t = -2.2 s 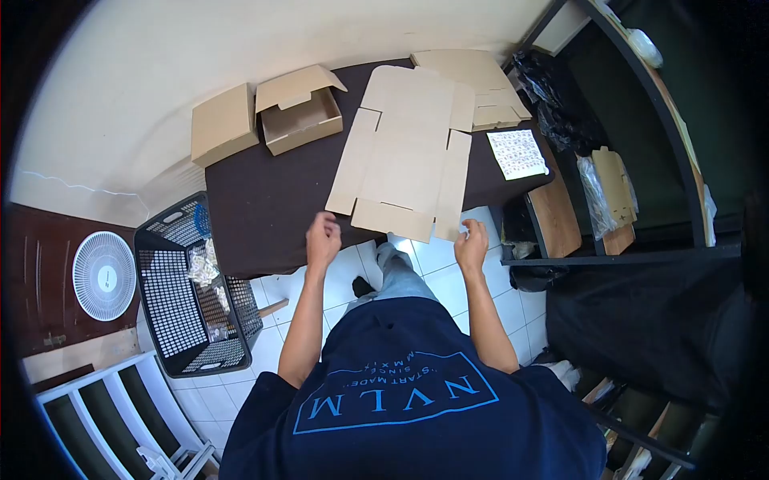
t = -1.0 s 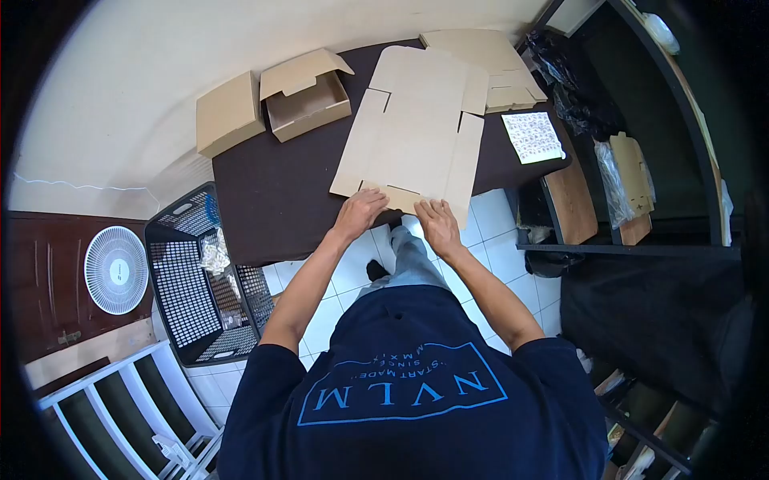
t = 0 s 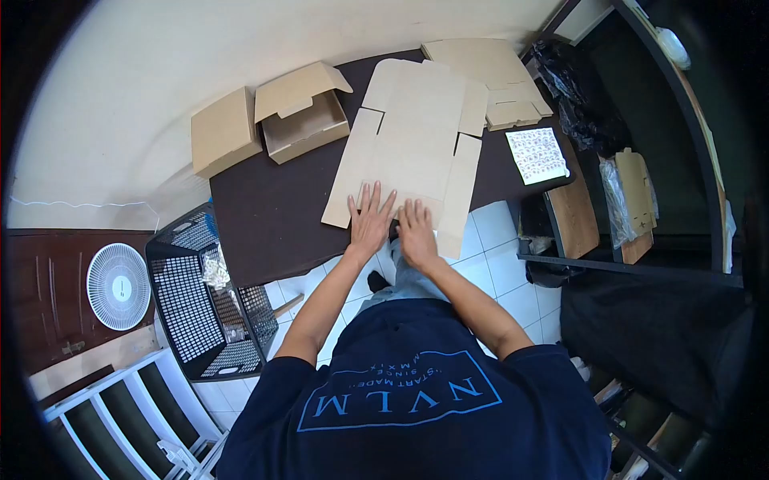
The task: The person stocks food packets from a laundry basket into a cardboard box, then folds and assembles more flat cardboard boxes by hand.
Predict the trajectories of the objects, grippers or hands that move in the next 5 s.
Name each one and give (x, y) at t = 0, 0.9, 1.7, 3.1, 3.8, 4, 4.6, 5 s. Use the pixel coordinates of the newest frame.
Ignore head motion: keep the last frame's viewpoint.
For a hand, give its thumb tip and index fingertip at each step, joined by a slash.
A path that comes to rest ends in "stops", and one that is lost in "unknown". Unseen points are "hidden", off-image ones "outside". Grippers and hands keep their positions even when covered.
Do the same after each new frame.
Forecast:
flat brown cardboard box blank: (411, 156) (411, 152) (410, 147) (411, 187) stops
left hand: (393, 213)/(394, 189) (387, 206)/(382, 206) (374, 119)/(357, 107) (367, 253)/(368, 240) unknown
right hand: (399, 228)/(402, 207) (425, 187)/(428, 195) (475, 124)/(475, 124) (476, 196)/(469, 189) (423, 175)/(441, 169) (388, 143)/(406, 136) (438, 164)/(458, 155) (399, 164)/(413, 158)

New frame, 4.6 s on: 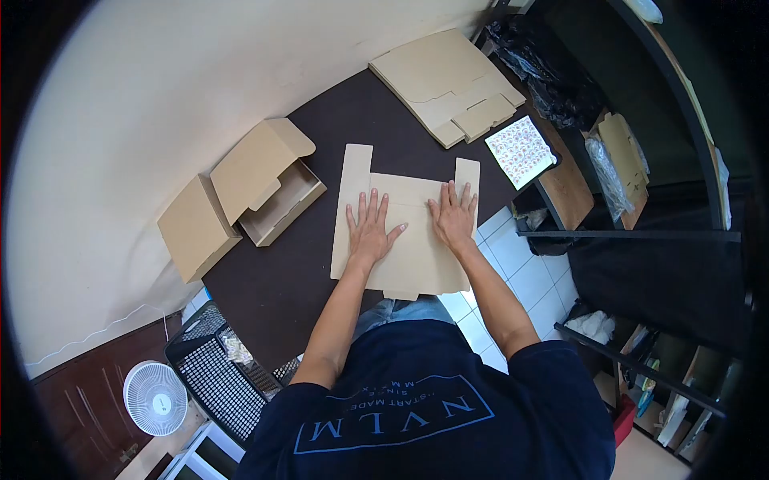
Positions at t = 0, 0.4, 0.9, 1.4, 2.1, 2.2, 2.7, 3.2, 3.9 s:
flat brown cardboard box blank: (406, 234) (406, 236) (406, 236) (406, 235) (414, 219) (415, 218) (427, 194) (426, 195) (418, 193)
left hand: (404, 225)/(384, 194) (383, 224)/(376, 196) (365, 294)/(359, 295) (400, 300)/(405, 286) (406, 284)/(380, 281) (403, 283)/(380, 279) (370, 281)/(361, 291) (396, 293)/(397, 288) (429, 257)/(406, 247)
right hand: (428, 202)/(445, 184) (389, 216)/(400, 201) (443, 201)/(445, 171) (459, 201)/(444, 191) (482, 188)/(469, 179) (488, 182)/(474, 174) (535, 165)/(523, 174) (460, 245)/(452, 236) (430, 251)/(416, 234)

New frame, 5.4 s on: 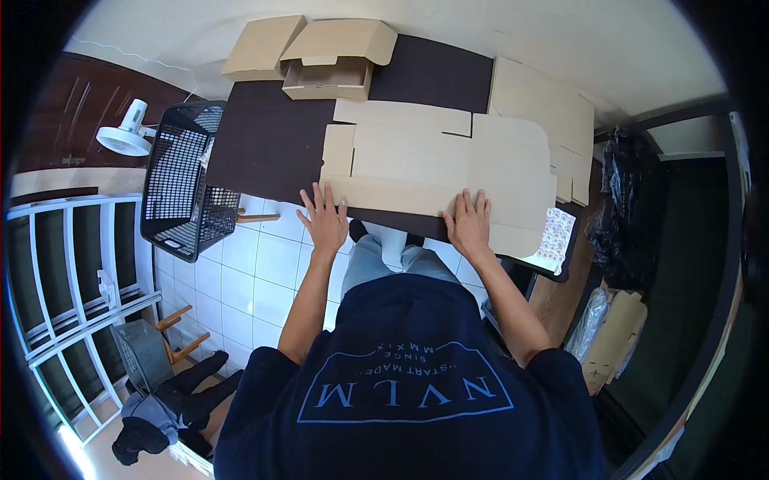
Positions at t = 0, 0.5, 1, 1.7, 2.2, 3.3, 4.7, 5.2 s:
flat brown cardboard box blank: (427, 168) (427, 168) (421, 165) (410, 179) (426, 182) (421, 175) (416, 177) (420, 170)
left hand: (343, 201)/(326, 183) (379, 205)/(378, 183) (337, 123)/(328, 117) (324, 143)/(338, 137) (343, 167)/(346, 148) (339, 130)/(335, 119) (375, 140)/(369, 121) (314, 147)/(308, 144)
right hand: (445, 214)/(463, 192) (423, 206)/(429, 181) (444, 145)/(451, 140) (472, 149)/(470, 148) (347, 159)/(365, 136) (458, 149)/(468, 133) (414, 131)/(432, 120) (483, 161)/(487, 173)

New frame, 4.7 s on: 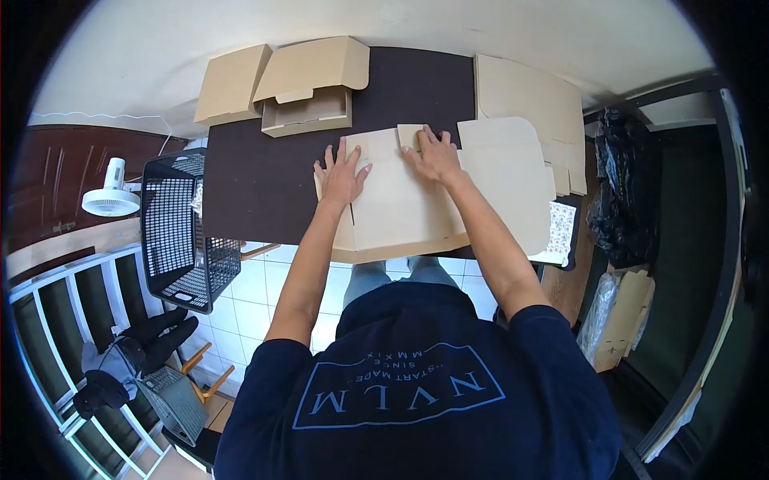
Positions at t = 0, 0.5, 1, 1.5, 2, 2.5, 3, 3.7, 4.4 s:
flat brown cardboard box blank: (415, 198) (419, 195) (418, 198) (421, 195) (424, 198) (426, 199) (432, 199) (425, 193) (407, 200)
left hand: (368, 168)/(358, 149) (309, 192)/(301, 188) (365, 268)/(349, 239) (369, 263)/(374, 250) (367, 255)/(357, 232) (348, 271)/(335, 264) (486, 262)/(482, 236) (482, 215)/(469, 214) (497, 227)/(508, 236)
right hand: (406, 154)/(421, 137) (481, 176)/(486, 186) (453, 245)/(455, 224) (445, 251)/(435, 240) (450, 248)/(450, 223) (477, 261)/(477, 252) (537, 248)/(532, 230) (529, 207)/(534, 205) (539, 218)/(530, 214)

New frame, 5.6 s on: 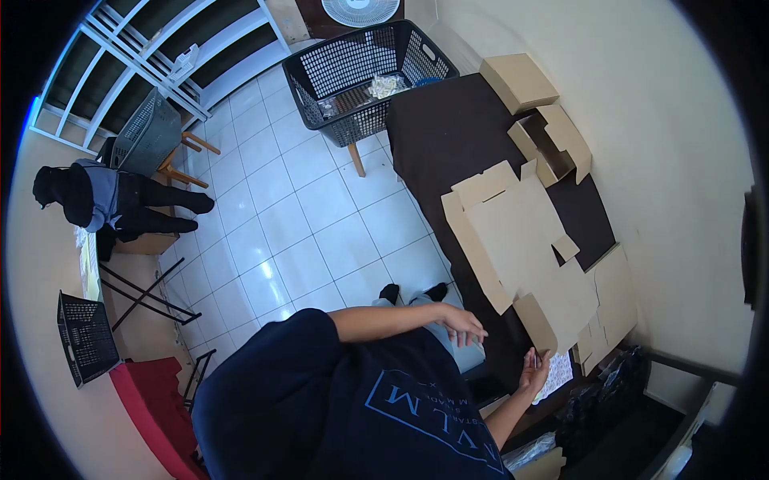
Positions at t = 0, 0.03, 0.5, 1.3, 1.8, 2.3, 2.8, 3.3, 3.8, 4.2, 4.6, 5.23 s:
flat brown cardboard box blank: (523, 252) (522, 252) (519, 247) (534, 258) (535, 257) (532, 258) (537, 263) (533, 264) (532, 259) (527, 260) (524, 250) (536, 239)
left hand: (485, 335)/(479, 343) (478, 329)/(474, 337) (433, 265)/(434, 270) (531, 329)/(525, 319) (563, 299)/(566, 279) (563, 297)/(566, 276) (558, 346)/(568, 325) (544, 354)/(557, 334) (554, 344)/(562, 326) (520, 250)/(518, 237) (485, 202)/(485, 173) (499, 200)/(480, 166)
right hand: (551, 352)/(543, 348) (551, 351)/(544, 347) (557, 357)/(546, 355) (579, 311)/(581, 302) (570, 312)/(573, 305) (568, 320)/(573, 310) (587, 322)/(585, 323) (574, 328)/(566, 333) (565, 331)/(561, 334) (567, 337)/(563, 337) (561, 342)/(562, 340) (605, 332)/(606, 331)

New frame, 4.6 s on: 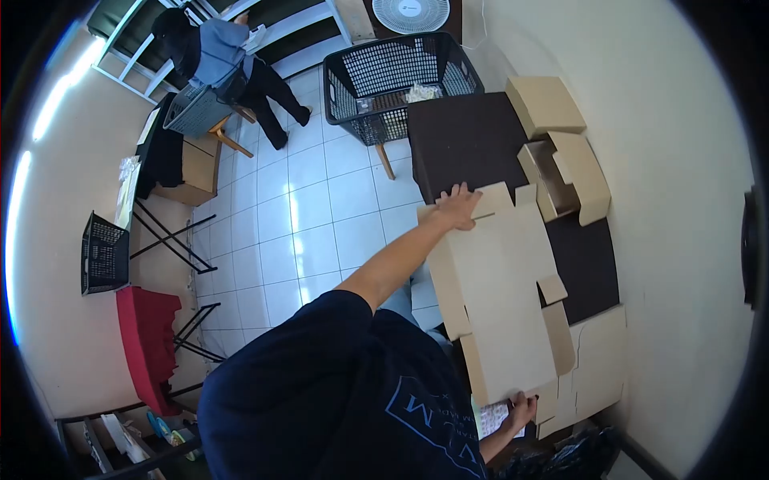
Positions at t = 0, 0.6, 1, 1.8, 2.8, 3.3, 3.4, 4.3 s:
flat brown cardboard box blank: (502, 282) (516, 274) (510, 279) (518, 280) (523, 278) (524, 279) (523, 279) (530, 283)
left hand: (470, 222)/(476, 192) (479, 222)/(472, 184) (438, 236)/(450, 237) (460, 190)/(472, 179) (483, 245)/(488, 246) (479, 246)/(486, 251) (480, 246)/(487, 251) (495, 239)/(495, 244)
right hand: (521, 394)/(524, 392) (568, 400)/(571, 399) (615, 353)/(619, 359) (447, 341)/(471, 339) (472, 303)/(477, 300) (475, 303)/(476, 305) (474, 303)/(476, 304) (458, 318)/(472, 296)

